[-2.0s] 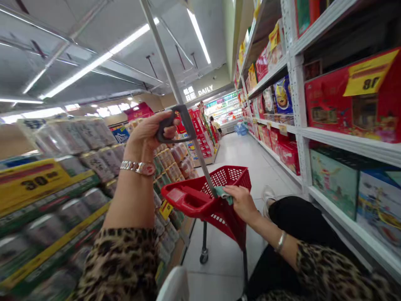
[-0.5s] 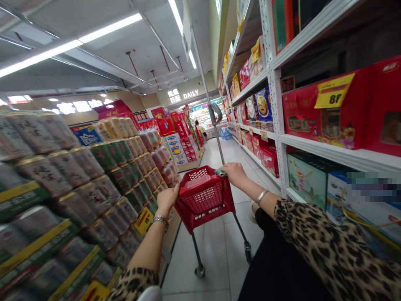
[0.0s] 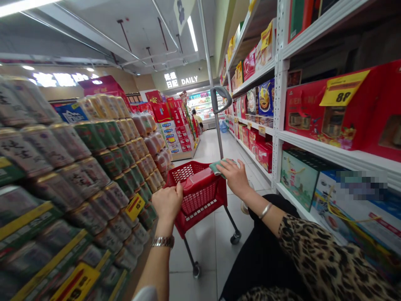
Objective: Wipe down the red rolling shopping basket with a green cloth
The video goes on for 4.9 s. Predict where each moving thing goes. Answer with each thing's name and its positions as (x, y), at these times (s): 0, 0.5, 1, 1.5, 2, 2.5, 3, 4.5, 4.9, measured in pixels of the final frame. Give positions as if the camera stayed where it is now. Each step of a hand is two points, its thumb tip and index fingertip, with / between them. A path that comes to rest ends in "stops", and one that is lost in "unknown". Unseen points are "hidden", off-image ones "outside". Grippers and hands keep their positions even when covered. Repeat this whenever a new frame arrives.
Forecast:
red rolling shopping basket: (197, 194) (190, 212) (186, 217) (188, 216) (188, 213) (188, 212) (195, 202) (192, 203) (195, 200)
green cloth: (219, 167) (216, 183) (219, 185) (217, 186) (213, 187) (217, 181) (217, 180) (204, 190) (224, 170)
left hand: (170, 188)/(166, 197) (162, 215)/(159, 228) (145, 229)/(142, 247) (153, 221)/(150, 238) (152, 220)/(150, 234) (159, 215)/(156, 230) (182, 218)/(183, 202) (174, 225)/(179, 209) (181, 222)/(185, 205)
right hand: (217, 174)/(207, 171) (213, 194)/(201, 189) (214, 196)/(204, 190) (214, 197)/(204, 191) (205, 199)/(196, 193) (211, 190)/(202, 186) (212, 189)/(202, 186) (199, 203)/(189, 200) (223, 178)/(211, 176)

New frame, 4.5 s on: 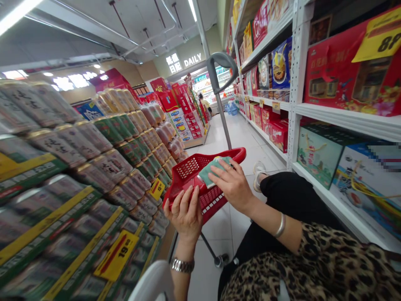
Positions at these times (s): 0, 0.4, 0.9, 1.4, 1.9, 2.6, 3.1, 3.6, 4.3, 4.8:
red rolling shopping basket: (200, 184) (204, 181) (207, 177) (206, 179) (205, 184) (208, 178) (212, 192) (205, 195) (194, 198) (197, 196)
green cloth: (212, 171) (232, 151) (222, 160) (232, 153) (218, 167) (233, 164) (252, 161) (251, 160) (240, 159) (228, 171)
left hand: (186, 203)/(189, 189) (192, 200)/(195, 185) (201, 196)/(200, 182) (201, 197)/(200, 183) (184, 202)/(172, 190) (225, 200)/(211, 191) (187, 200)/(187, 191) (187, 210)/(186, 215) (196, 198)/(190, 205) (203, 211)/(198, 196)
right hand: (207, 183)/(197, 181) (231, 159)/(219, 158) (218, 169)/(209, 168) (227, 161)/(217, 160) (216, 177)/(206, 175) (228, 175)/(218, 174) (258, 169)/(240, 168) (259, 169)/(239, 167) (232, 169)/(225, 167) (218, 181)/(213, 183)

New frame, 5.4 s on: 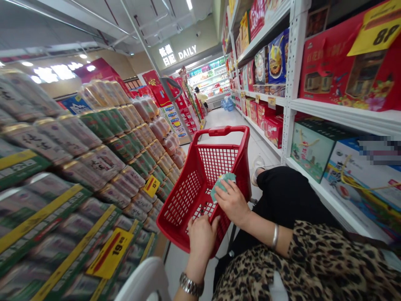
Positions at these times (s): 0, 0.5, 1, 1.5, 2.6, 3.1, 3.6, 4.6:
red rolling shopping basket: (204, 191) (205, 189) (208, 181) (209, 180) (209, 184) (209, 183) (210, 183) (209, 172)
green cloth: (221, 186) (237, 154) (218, 187) (227, 175) (233, 150) (221, 184) (225, 167) (222, 177)
left hand: (206, 219)/(201, 225) (198, 219)/(194, 214) (202, 213)/(197, 215) (204, 214)/(199, 212) (205, 216)/(201, 210) (206, 216)/(203, 209) (199, 222)/(192, 223) (192, 197)/(188, 193)
right hand: (208, 200)/(204, 199) (231, 162)/(223, 162) (208, 200)/(204, 198) (218, 187)/(212, 186) (225, 160)/(217, 159) (214, 191)/(207, 188) (218, 172)/(211, 171) (217, 182)/(209, 180)

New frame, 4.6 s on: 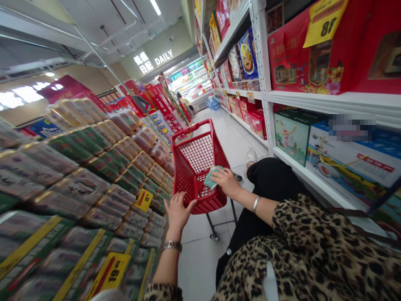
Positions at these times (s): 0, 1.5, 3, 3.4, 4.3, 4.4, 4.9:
red rolling shopping basket: (199, 174) (192, 170) (179, 196) (180, 201) (181, 206) (181, 204) (186, 198)
green cloth: (212, 177) (225, 166) (224, 168) (225, 166) (216, 173) (216, 171) (201, 182)
left hand: (186, 203)/(182, 199) (214, 186)/(208, 188) (200, 185)/(194, 182) (176, 202)/(170, 202) (111, 232)/(92, 236) (114, 228)/(99, 232) (147, 211)/(140, 228)
right hand: (208, 183)/(200, 183) (220, 174)/(214, 172) (221, 173)/(215, 173) (222, 171)/(216, 172) (214, 180)/(206, 178) (217, 178)/(208, 176) (201, 190)/(192, 188)

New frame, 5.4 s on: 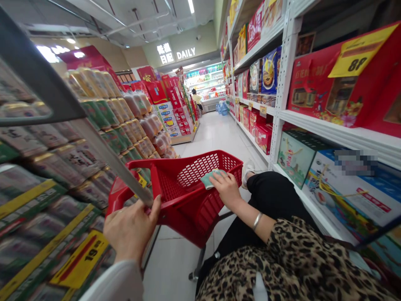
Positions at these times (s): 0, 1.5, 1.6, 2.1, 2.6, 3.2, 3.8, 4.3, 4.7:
green cloth: (209, 179) (205, 184) (196, 190) (215, 177) (207, 183) (180, 199) (224, 170) (191, 194) (224, 174)
left hand: (149, 200)/(137, 215) (147, 206)/(136, 224) (147, 206)/(135, 224) (148, 206)/(134, 222) (147, 206)/(134, 222) (148, 211)/(134, 228) (145, 209)/(133, 226) (141, 214)/(134, 228) (146, 211)/(133, 226)
right hand: (207, 186)/(199, 183) (206, 189)/(195, 188) (199, 193)/(187, 193) (217, 182)/(205, 180) (207, 187)/(198, 186) (183, 205)/(174, 202) (225, 177)/(214, 174) (191, 200)/(182, 198) (221, 182)/(213, 178)

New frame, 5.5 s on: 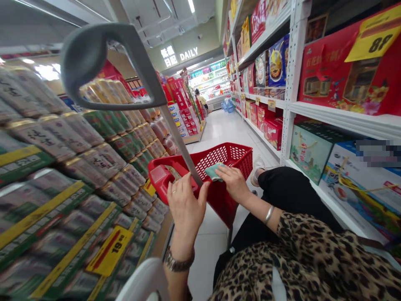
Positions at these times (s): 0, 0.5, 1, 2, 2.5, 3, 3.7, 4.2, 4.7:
red rolling shopping basket: (207, 180) (213, 172) (212, 168) (211, 165) (207, 170) (193, 177) (185, 180) (186, 183) (187, 184)
green cloth: (214, 171) (222, 163) (216, 173) (231, 145) (231, 140) (204, 160) (207, 157) (215, 150) (218, 150)
left hand: (195, 186)/(185, 180) (164, 157)/(164, 158) (167, 158)/(171, 161) (200, 159)/(193, 154) (185, 166)/(179, 174) (182, 174)/(178, 182) (184, 177)/(182, 185) (184, 185)/(180, 192) (218, 181)/(207, 171)
right hand: (215, 180)/(204, 176) (223, 172)/(211, 167) (218, 183)/(207, 177) (229, 154)/(222, 147) (224, 149)/(218, 145) (201, 171)/(192, 167) (201, 169)/(194, 165) (211, 157)/(203, 155) (215, 156)/(207, 156)

